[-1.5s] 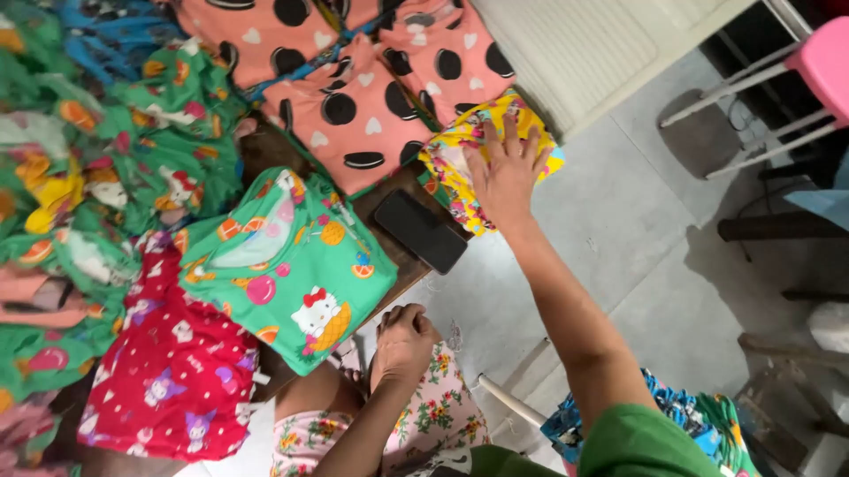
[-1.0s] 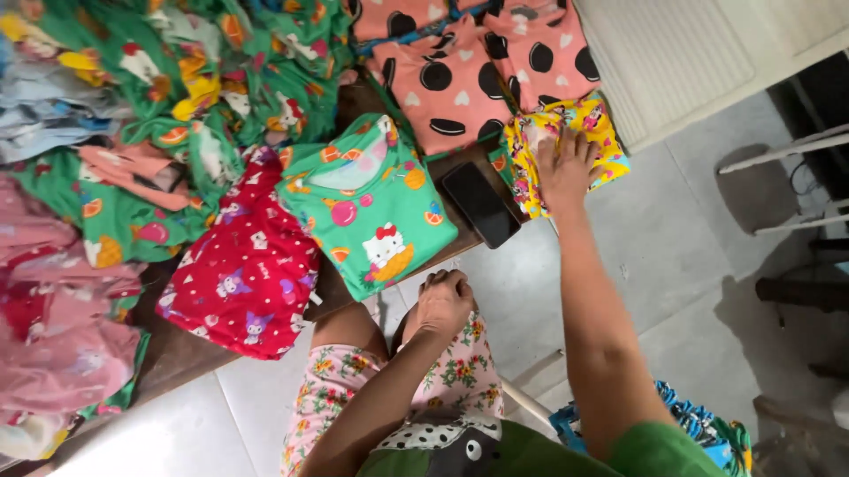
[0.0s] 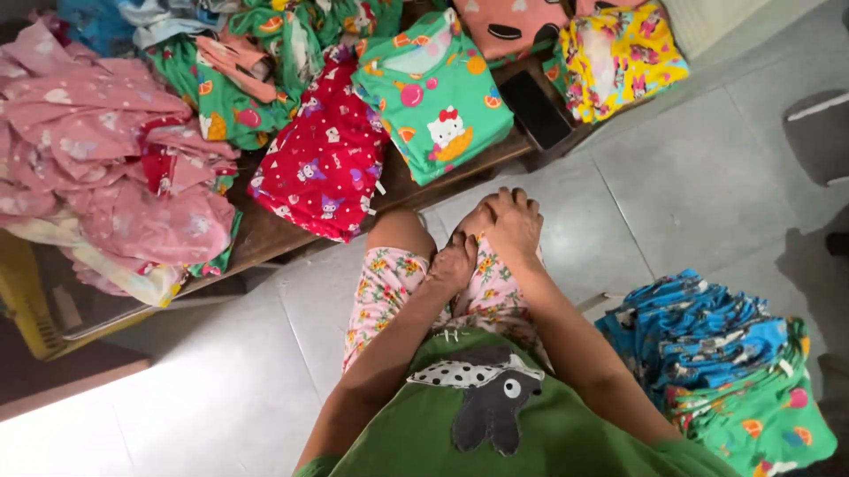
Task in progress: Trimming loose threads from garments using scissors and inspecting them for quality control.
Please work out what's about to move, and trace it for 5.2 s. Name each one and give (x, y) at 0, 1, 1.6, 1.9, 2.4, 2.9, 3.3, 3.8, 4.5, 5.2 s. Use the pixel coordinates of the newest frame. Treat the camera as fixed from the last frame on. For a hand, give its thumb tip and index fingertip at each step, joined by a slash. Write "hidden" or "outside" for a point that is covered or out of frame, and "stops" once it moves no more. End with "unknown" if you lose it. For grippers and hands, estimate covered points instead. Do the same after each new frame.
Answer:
blue cartoon-print garment: hidden hidden hidden hidden outside outside outside outside outside (308, 203)
left hand: (473, 239)/(460, 242) (460, 262)/(448, 258) (461, 276)/(454, 270) (457, 275)/(453, 262) (337, 225)/(337, 229) outside (220, 136)/(214, 114) (211, 168)/(213, 152) outside outside
right hand: (482, 211)/(499, 194) (493, 271)/(503, 241) (480, 276)/(489, 247) (471, 277)/(482, 246) (455, 255)/(461, 232) (462, 236)/(473, 210) (461, 230)/(473, 209) (459, 240)/(471, 210) (475, 217)/(484, 196) (435, 308)/(445, 214)

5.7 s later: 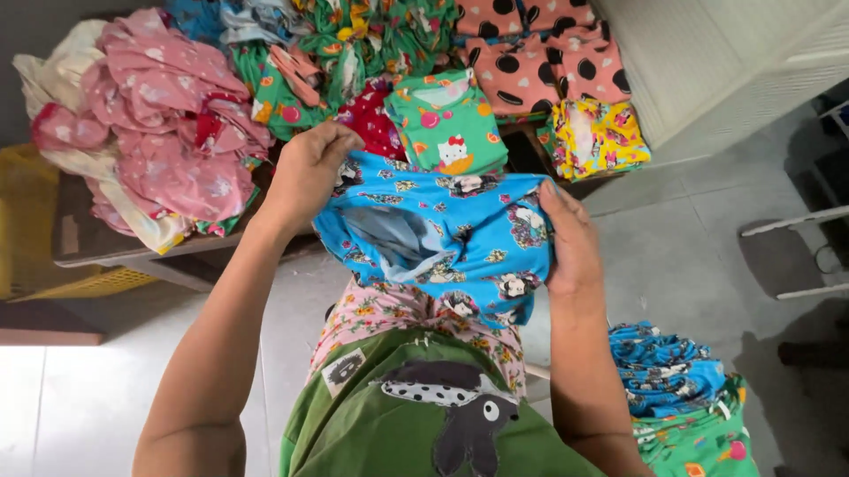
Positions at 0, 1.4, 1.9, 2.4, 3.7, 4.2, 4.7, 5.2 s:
blue cartoon-print garment: (438, 238) (435, 281) (441, 284) (433, 278) (403, 289) (399, 281) stops
red cartoon-print garment: (371, 119) (371, 119) (371, 119) (371, 119) (337, 137) (322, 161) stops
left hand: (347, 138)/(361, 139) (406, 265)/(390, 285) (411, 266)/(404, 278) (401, 256)/(383, 273) (335, 154)/(319, 146) (282, 143)/(278, 147) (269, 153)/(264, 154) (264, 146)/(262, 148)
right hand: (540, 187)/(530, 183) (486, 241)/(485, 247) (486, 244)/(484, 248) (467, 238)/(468, 239) (439, 251)/(440, 248) (427, 246)/(428, 242) (431, 247)/(431, 245) (424, 250)/(426, 247)

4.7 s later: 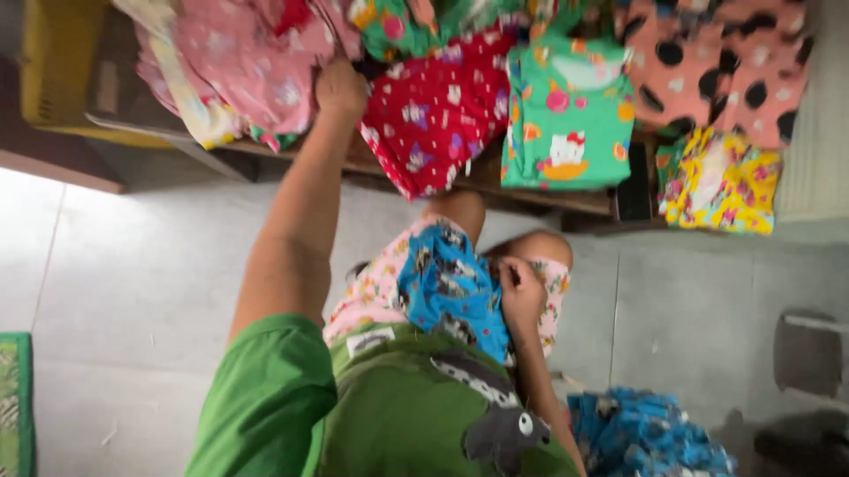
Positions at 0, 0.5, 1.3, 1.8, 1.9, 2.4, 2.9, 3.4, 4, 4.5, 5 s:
blue cartoon-print garment: (451, 285) (448, 286) (446, 321) (441, 297) (443, 298) (458, 296) (446, 283) (450, 291) (457, 299) (468, 303) (465, 289)
black thread snips: hidden hidden (451, 278) (466, 287) (472, 290) (556, 314) (507, 319) (517, 312) (527, 303) (546, 296) (545, 296)
left hand: (354, 75)/(347, 73) (352, 65)/(348, 66) (433, 283)/(438, 283) (424, 268)/(422, 268) (411, 258)/(413, 262) (422, 309)/(435, 269) (436, 327)/(476, 295) (456, 287)/(463, 288) (456, 259)/(465, 266) (451, 257)/(462, 251) (472, 302)/(475, 296)
right hand: (505, 266)/(504, 261) (496, 266)/(498, 262) (478, 289)/(466, 250) (441, 291)/(458, 274) (455, 289)/(461, 284) (517, 296)/(523, 293) (484, 304)/(487, 299) (474, 322)/(478, 304) (503, 298)/(502, 297) (526, 297)/(523, 295) (524, 295)/(518, 291)

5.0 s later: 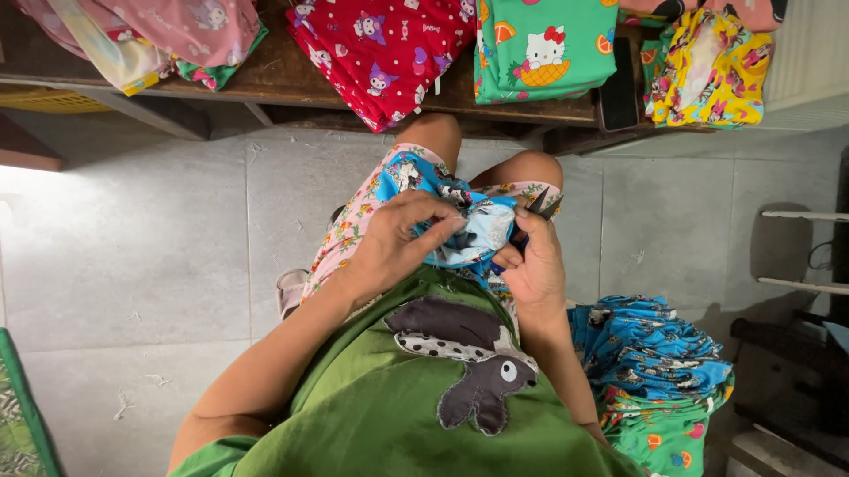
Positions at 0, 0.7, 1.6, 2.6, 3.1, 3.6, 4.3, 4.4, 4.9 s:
blue cartoon-print garment: (451, 215) (456, 205) (471, 200) (448, 208) (449, 197) (411, 205) (392, 214) stops
black thread snips: (537, 212) (497, 237) (478, 242) (486, 238) (505, 235) (487, 206) (387, 249) (389, 247) (418, 244)
left hand: (461, 226)/(463, 219) (454, 220)/(461, 219) (467, 231)/(467, 231) (436, 241)/(436, 257) (458, 226)/(454, 229) (376, 209)/(375, 203) (347, 240)/(332, 209) (352, 239)/(337, 207) (353, 227)/(359, 206)
right hand: (515, 214)/(508, 211) (494, 245)/(485, 250) (466, 252)/(486, 255) (465, 249)/(470, 239) (477, 252)/(479, 248) (454, 217)/(459, 219) (367, 256)/(379, 262) (372, 257)/(383, 262) (372, 264)/(397, 227)

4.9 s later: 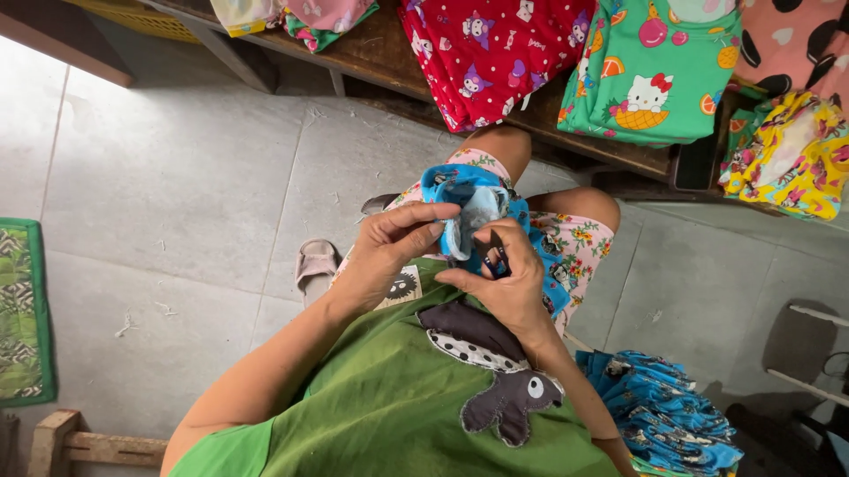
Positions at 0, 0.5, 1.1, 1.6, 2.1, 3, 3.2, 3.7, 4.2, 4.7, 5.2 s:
blue cartoon-print garment: (488, 223) (474, 215) (472, 213) (457, 220) (494, 243) (499, 252) (499, 240) (498, 232) (491, 240) (577, 281) (564, 323)
black thread snips: (496, 258) (524, 238) (518, 238) (505, 234) (579, 230) (561, 242) (570, 244) (578, 236) (542, 252) (801, 284) (689, 326)
left hand: (443, 227)/(453, 207) (459, 244)/(465, 219) (460, 246)/(467, 227) (425, 232)/(435, 205) (459, 248)/(455, 238) (484, 267)/(493, 260) (487, 243)/(496, 243) (483, 235)/(489, 230) (494, 257)/(507, 251) (488, 257)/(495, 252) (573, 313)/(586, 316)
right hand: (446, 266)/(479, 236) (483, 234)/(488, 239) (482, 243)/(484, 242) (442, 248)/(467, 219) (544, 241)/(535, 242) (526, 247)/(518, 242) (516, 236)/(524, 227) (532, 237)/(530, 242) (485, 256)/(506, 229) (774, 283)/(737, 282) (638, 337)/(638, 324)

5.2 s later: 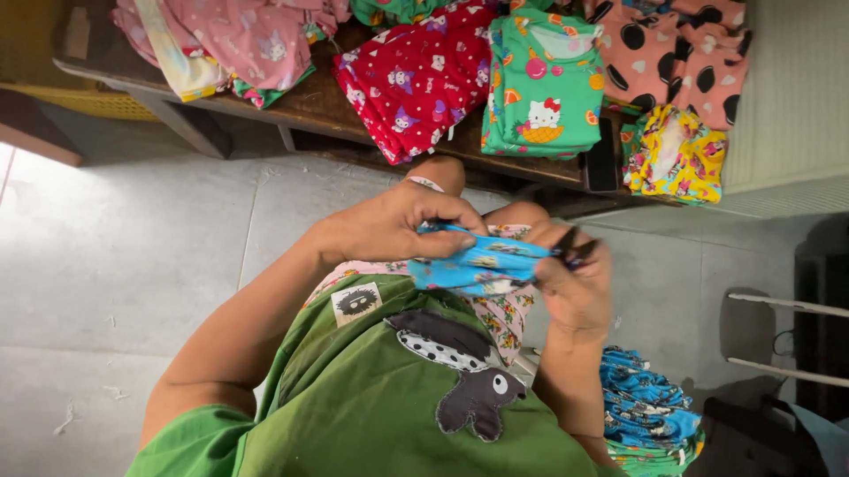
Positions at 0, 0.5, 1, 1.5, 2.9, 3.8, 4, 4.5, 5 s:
blue cartoon-print garment: (475, 261) (533, 275) (520, 259) (487, 248) (425, 239) (362, 226) (360, 224) (358, 229) (381, 215)
black thread snips: (570, 250) (704, 245) (649, 237) (564, 227) (482, 215) (364, 204) (357, 202) (357, 186) (355, 235)
left hand: (471, 240)/(483, 243) (464, 232)/(461, 246) (495, 233)/(493, 225) (475, 256)/(462, 253) (408, 208)/(403, 201) (321, 233)/(330, 224) (313, 238)/(322, 227) (306, 227)/(309, 226) (324, 231)/(327, 225)
right hand: (535, 265)/(539, 261) (688, 247)/(660, 260) (628, 215)/(603, 229) (533, 230)/(532, 236) (450, 228)/(463, 236) (321, 227)/(327, 210) (323, 225)/(330, 225) (355, 192)/(342, 201) (338, 245)/(345, 250)

